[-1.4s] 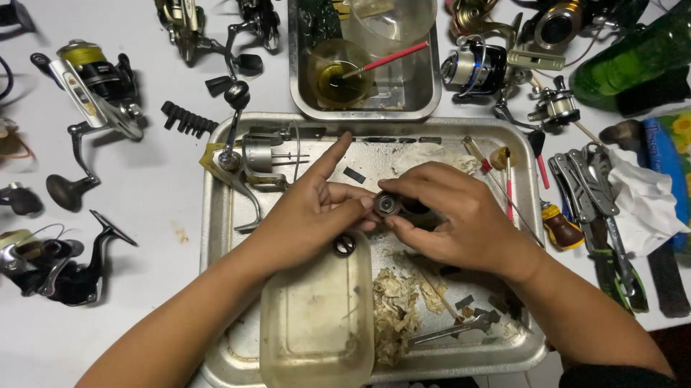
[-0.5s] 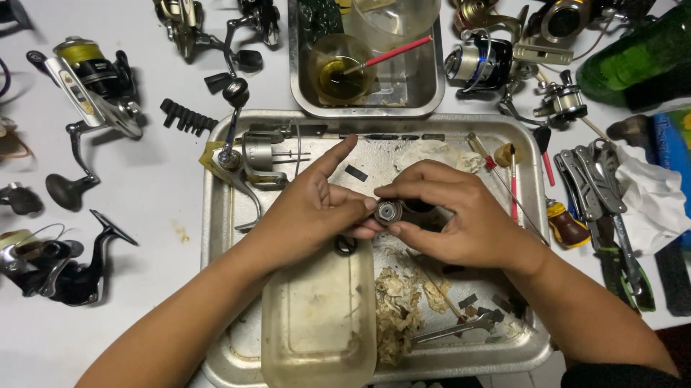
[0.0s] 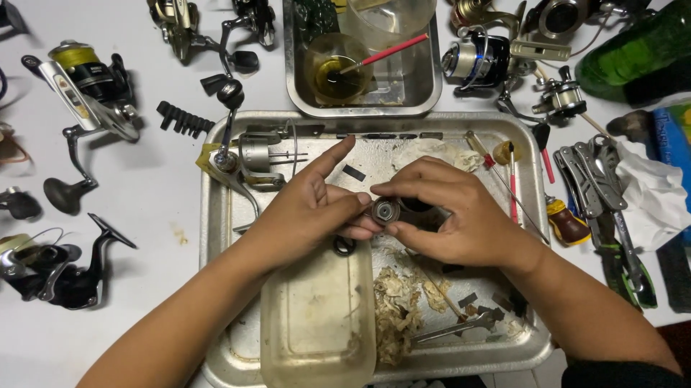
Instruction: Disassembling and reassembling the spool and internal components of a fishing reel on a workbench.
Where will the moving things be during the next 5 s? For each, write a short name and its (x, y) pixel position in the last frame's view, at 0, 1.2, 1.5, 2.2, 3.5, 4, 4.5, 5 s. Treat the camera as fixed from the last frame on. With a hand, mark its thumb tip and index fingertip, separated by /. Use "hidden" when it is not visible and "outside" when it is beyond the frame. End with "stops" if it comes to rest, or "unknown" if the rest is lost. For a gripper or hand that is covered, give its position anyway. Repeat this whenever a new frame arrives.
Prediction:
small round metal drag housing: (384, 210) (388, 217) (387, 216) (395, 203) (456, 185) (461, 184) (459, 181) (452, 188)
black fishing reel spool: (417, 205) (417, 205) (417, 205) (417, 205) (423, 199) (418, 189) (405, 179) (414, 189)
left hand: (369, 202)/(354, 142) (372, 212)/(358, 143) (372, 215)/(359, 144) (294, 185)/(298, 114) (405, 225)/(412, 181) (392, 225)/(406, 166) (386, 215)/(392, 151) (397, 224)/(403, 168)
right hand: (387, 227)/(377, 190) (374, 242)/(390, 204) (384, 235)/(378, 201) (391, 222)/(386, 188) (454, 205)/(458, 159) (459, 203)/(461, 163) (464, 204)/(455, 162) (460, 206)/(456, 171)

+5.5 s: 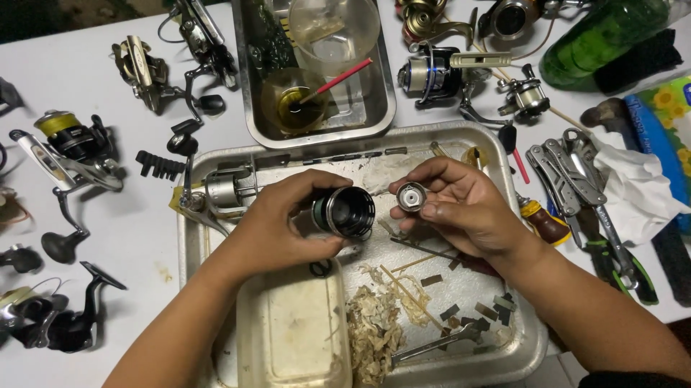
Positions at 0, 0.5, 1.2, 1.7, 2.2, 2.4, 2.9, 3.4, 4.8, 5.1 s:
small round metal drag housing: (410, 197) (414, 197) (422, 186) (386, 163) (377, 166) (375, 168) (376, 169) (375, 171) stops
black fishing reel spool: (345, 211) (324, 203) (354, 231) (335, 213) (334, 214) (333, 213) (332, 213) (330, 205) stops
left hand: (344, 244)/(347, 185) (329, 241)/(323, 176) (351, 263)/(349, 231) (338, 247)/(327, 219) (337, 249)/(332, 224) (336, 246)/(330, 222) (335, 248)/(334, 193) (334, 242)/(327, 181) stops
right hand: (426, 215)/(411, 180) (433, 215)/(417, 181) (439, 201)/(425, 168) (405, 181)/(388, 140) (393, 180)/(376, 146) (394, 182)/(375, 150) (392, 184)/(377, 149) (396, 180)/(375, 150) (393, 189)/(371, 160) (393, 179)/(367, 154)

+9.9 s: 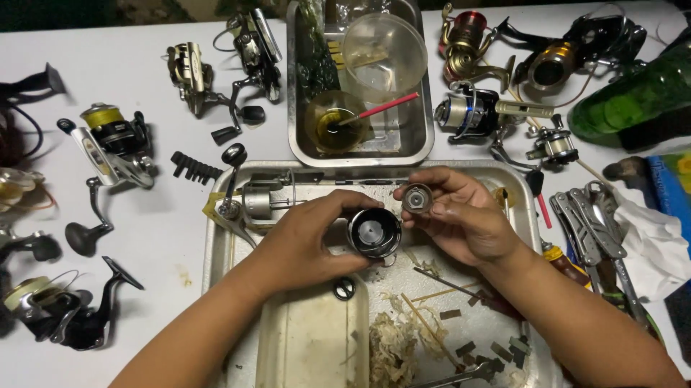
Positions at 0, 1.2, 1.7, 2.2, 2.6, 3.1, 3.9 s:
small round metal drag housing: (417, 198) (418, 162) (417, 175) (408, 179) (395, 198) (389, 208) hidden
black fishing reel spool: (374, 233) (364, 198) (361, 192) (360, 192) (362, 202) (359, 206) (357, 208)
left hand: (371, 262)/(374, 206) (372, 229)/(363, 165) (361, 217)/(347, 166) (367, 224)/(355, 160) (374, 236)/(362, 171) (368, 234)/(365, 179) (365, 226)/(370, 186)
right hand: (436, 208)/(413, 175) (439, 175)/(417, 139) (436, 190)/(418, 154) (429, 193)/(413, 159) (404, 217)/(402, 174) (386, 224)/(390, 193) (378, 220)/(377, 208)

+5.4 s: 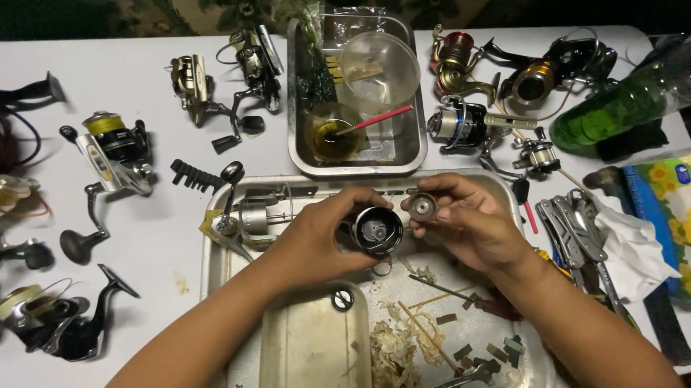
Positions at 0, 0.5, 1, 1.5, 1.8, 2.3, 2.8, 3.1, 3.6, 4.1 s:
black fishing reel spool: (377, 230) (376, 230) (376, 233) (365, 236) (364, 240) (363, 242) (366, 245) (366, 243) stops
tiny metal washer: (375, 231) (374, 231) (373, 233) hidden hidden hidden hidden hidden (421, 222) (422, 223)
left hand: (383, 262)/(384, 201) (375, 265)/(383, 207) (376, 264)/(382, 214) (379, 267)/(365, 217) (380, 267)/(375, 230) (381, 267)/(376, 227) (383, 273)/(380, 227) (374, 264)/(372, 245) (374, 270)/(388, 229) (366, 267)/(383, 223)
right hand: (441, 215)/(424, 187) (428, 234)/(424, 207) (422, 225)/(426, 213) (392, 242)/(393, 239) (386, 250)/(391, 245) (378, 252)/(381, 241) (370, 249)/(371, 239) (374, 233)/(348, 200) (424, 224)/(424, 216) (426, 220)/(433, 227)

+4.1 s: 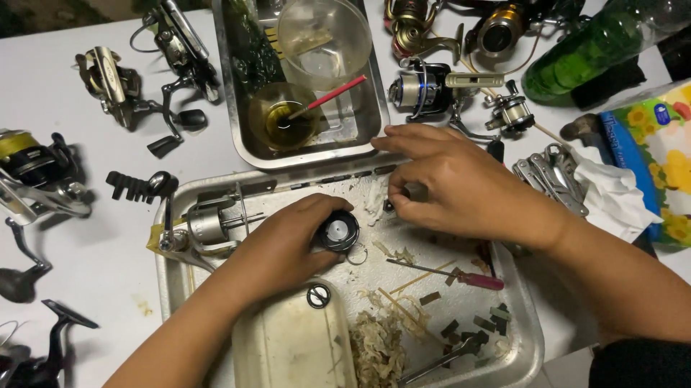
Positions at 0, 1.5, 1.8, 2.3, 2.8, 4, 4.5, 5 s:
small round metal drag housing: (395, 194) (395, 194) (395, 194) (399, 194) (399, 195) (379, 193) (377, 209) (375, 217)
tiny metal washer: (389, 206) (358, 202) (358, 204) (354, 198) (358, 202) (347, 197) (346, 212) (352, 215)
left hand: (338, 258)/(350, 209) (359, 219)/(367, 179) (353, 217)/(358, 193) (352, 215)/(353, 190) (353, 218)/(355, 195) (342, 199)/(343, 181) (346, 213)/(347, 215) (350, 218)/(351, 220)
right hand: (392, 202)/(402, 208) (364, 199)/(358, 191) (365, 195)/(361, 195) (405, 194)/(402, 180) (397, 206)/(399, 186) (379, 211)/(368, 176) (381, 226)/(370, 197) (380, 235)/(368, 205)

